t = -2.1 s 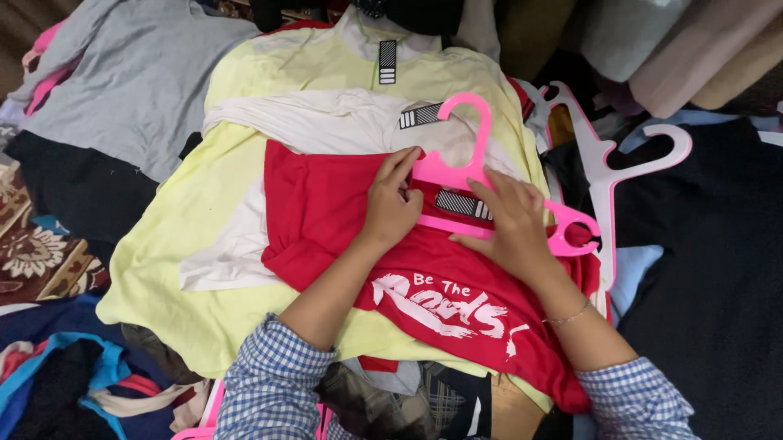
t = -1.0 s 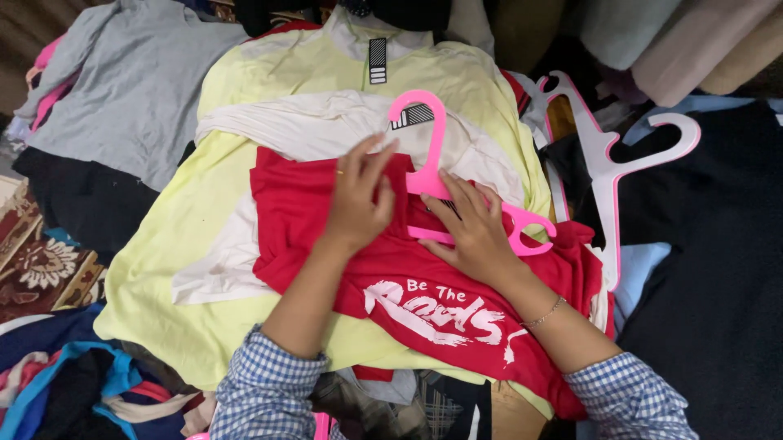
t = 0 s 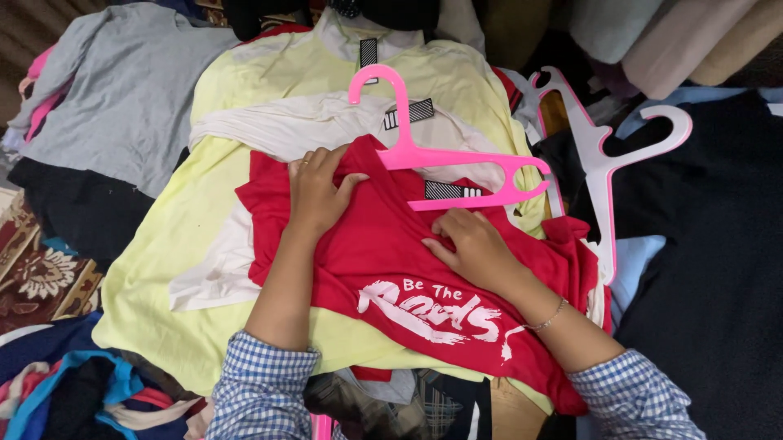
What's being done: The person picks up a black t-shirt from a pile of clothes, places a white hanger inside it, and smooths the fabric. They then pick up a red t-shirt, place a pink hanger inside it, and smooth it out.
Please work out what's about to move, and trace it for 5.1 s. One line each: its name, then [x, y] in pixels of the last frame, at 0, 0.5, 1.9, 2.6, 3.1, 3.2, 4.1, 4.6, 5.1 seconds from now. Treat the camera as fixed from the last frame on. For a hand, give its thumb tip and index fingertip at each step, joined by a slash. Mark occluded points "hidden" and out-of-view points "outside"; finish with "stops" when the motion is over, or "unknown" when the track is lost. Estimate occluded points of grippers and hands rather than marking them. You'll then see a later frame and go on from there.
pink plastic hanger: [406, 156] [397, 147] [403, 159] [416, 181] [428, 185] [428, 185] [464, 168] [456, 167] [455, 170]
left hand: [366, 177]/[351, 148] [361, 171]/[343, 144] [361, 177]/[350, 153] [370, 192]/[365, 167] [381, 195]/[375, 170] [382, 195]/[376, 170] [360, 174]/[358, 153] [354, 173]/[349, 161] [355, 173]/[349, 164]
right hand: [427, 242]/[434, 231] [446, 232]/[457, 213] [537, 212]/[548, 207] [507, 203]/[510, 198] [467, 214]/[471, 207] [468, 211]/[472, 200] [509, 186]/[511, 176] [516, 187]/[531, 161] [485, 242]/[497, 171]

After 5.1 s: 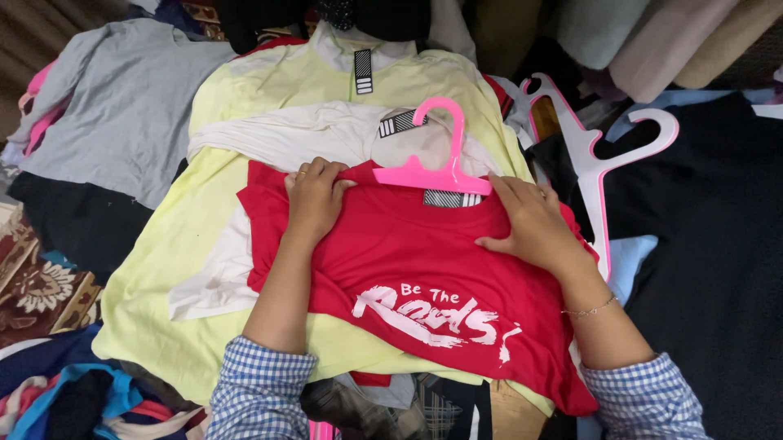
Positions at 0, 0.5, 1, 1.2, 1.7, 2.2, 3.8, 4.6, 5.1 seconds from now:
red printed t-shirt: [418, 259] [420, 260] [445, 220] [440, 211] [440, 213] [487, 229] outside outside [771, 299]
pink plastic hanger: [449, 176] [444, 164] [410, 111] [392, 95] [396, 99] [459, 89] outside outside outside
white long-sleeved shirt: [327, 134] [327, 134] [327, 134] [274, 145] [285, 151] [277, 253] hidden [689, 350] [653, 348]
left hand: [351, 181]/[345, 172] [343, 176]/[339, 168] [326, 163]/[320, 155] [319, 161]/[314, 154] [320, 160]/[315, 155] [353, 151]/[351, 143] outside [734, 93]/[764, 77] [712, 118]/[726, 84]
right hand: [481, 246]/[490, 177] [503, 227]/[535, 155] [540, 204]/[540, 219] [531, 270]/[538, 263] [573, 295]/[567, 281] [645, 320]/[655, 281] unknown

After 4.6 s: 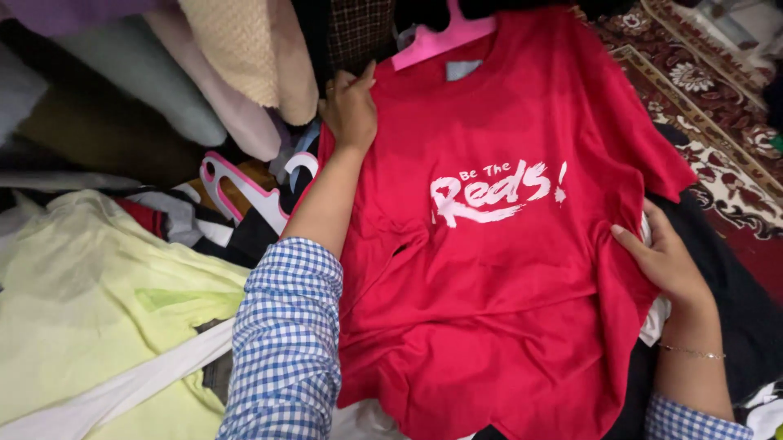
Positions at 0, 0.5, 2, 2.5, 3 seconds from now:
red printed t-shirt: [495, 232] [491, 236] hidden [496, 222] [483, 208]
pink plastic hanger: [455, 34] [439, 67] [432, 69] stops
white long-sleeved shirt: [361, 422] [351, 427] [251, 346] [150, 341] [56, 361]
left hand: [363, 88]/[373, 66] [373, 110]/[361, 78] [71, 372]/[88, 351] outside outside

